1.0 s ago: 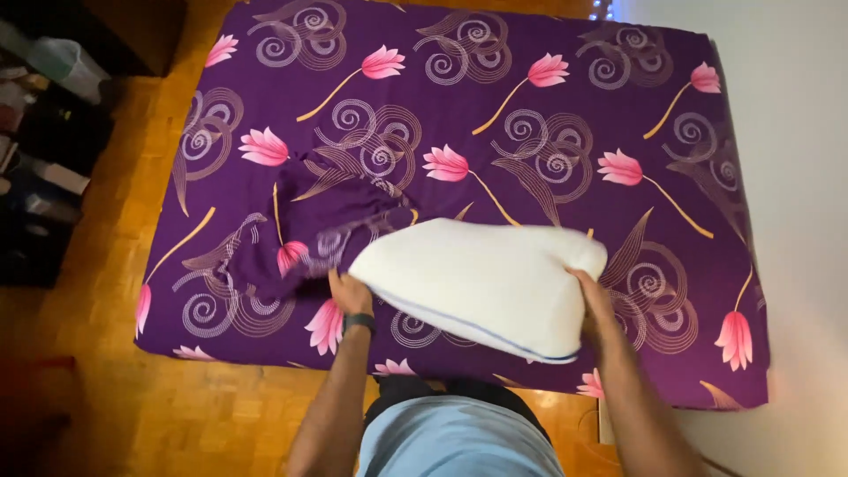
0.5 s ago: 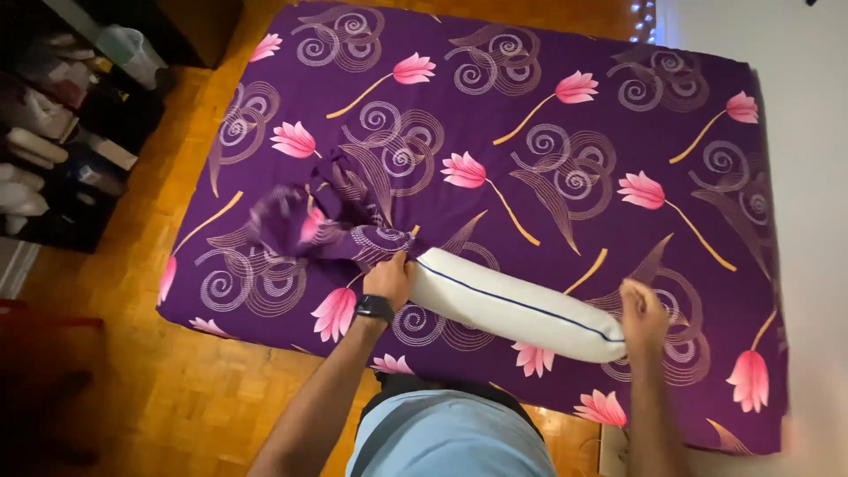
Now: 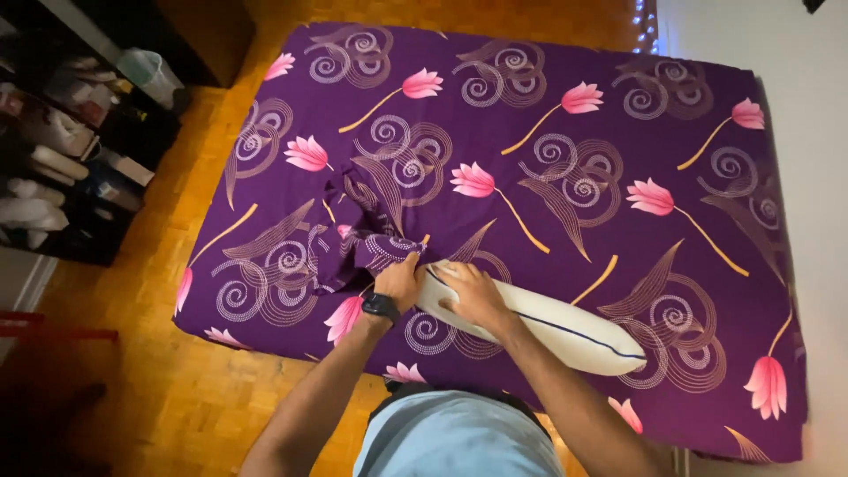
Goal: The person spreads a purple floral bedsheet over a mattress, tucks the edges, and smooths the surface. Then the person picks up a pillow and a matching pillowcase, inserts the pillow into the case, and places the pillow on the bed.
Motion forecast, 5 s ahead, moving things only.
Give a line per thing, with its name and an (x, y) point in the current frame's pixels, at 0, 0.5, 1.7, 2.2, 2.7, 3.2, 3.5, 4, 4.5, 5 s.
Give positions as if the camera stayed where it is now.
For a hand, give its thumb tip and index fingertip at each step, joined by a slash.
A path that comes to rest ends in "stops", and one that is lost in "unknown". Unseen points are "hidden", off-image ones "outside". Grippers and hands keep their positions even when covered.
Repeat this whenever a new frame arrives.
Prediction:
white pillow with blue piping: (527, 319) (531, 324) (530, 306) (529, 304) (543, 299) (537, 301) (539, 300) (540, 302) (536, 297) (532, 292)
purple floral pillowcase: (364, 238) (389, 252) (393, 250) (391, 253) (386, 256) (394, 265) (397, 266) (401, 270) (394, 258) (394, 253)
left hand: (425, 266)/(418, 263) (469, 285)/(465, 283) (355, 234)/(355, 239) (325, 221)/(316, 217) (316, 214)/(307, 208) (377, 271)/(366, 238) (397, 251)/(396, 238) (397, 246)/(403, 243) (451, 288)/(438, 284) (440, 271)/(439, 269)
right hand: (441, 299)/(433, 269) (455, 299)/(451, 292) (446, 273)/(442, 258) (457, 274)/(444, 261) (478, 260)/(471, 254) (461, 259)/(455, 254) (458, 266)/(455, 259) (469, 274)/(479, 275) (465, 264)/(476, 262) (471, 253)/(476, 253)

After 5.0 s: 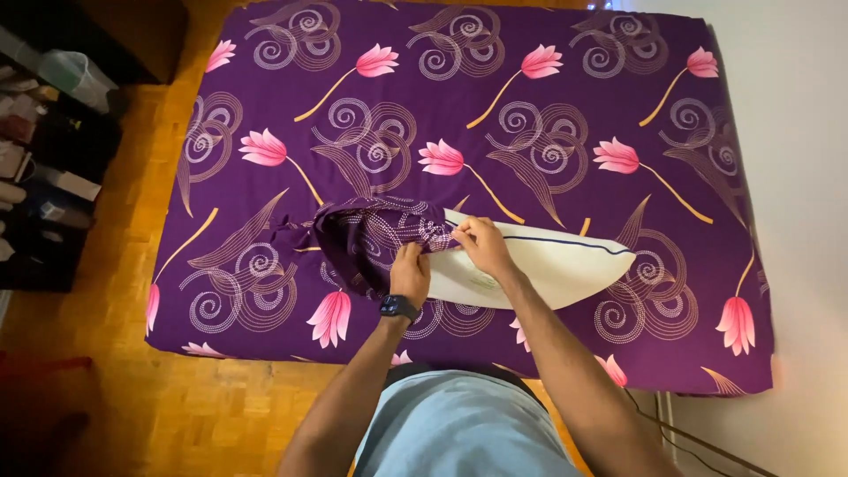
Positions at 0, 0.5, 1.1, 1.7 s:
left hand: (423, 255)/(421, 253) (430, 256)/(426, 263) (432, 285)/(429, 277) (423, 295)/(420, 288)
right hand: (452, 234)/(457, 233) (450, 262)/(458, 224) (459, 260)/(457, 236) (481, 260)/(485, 231)

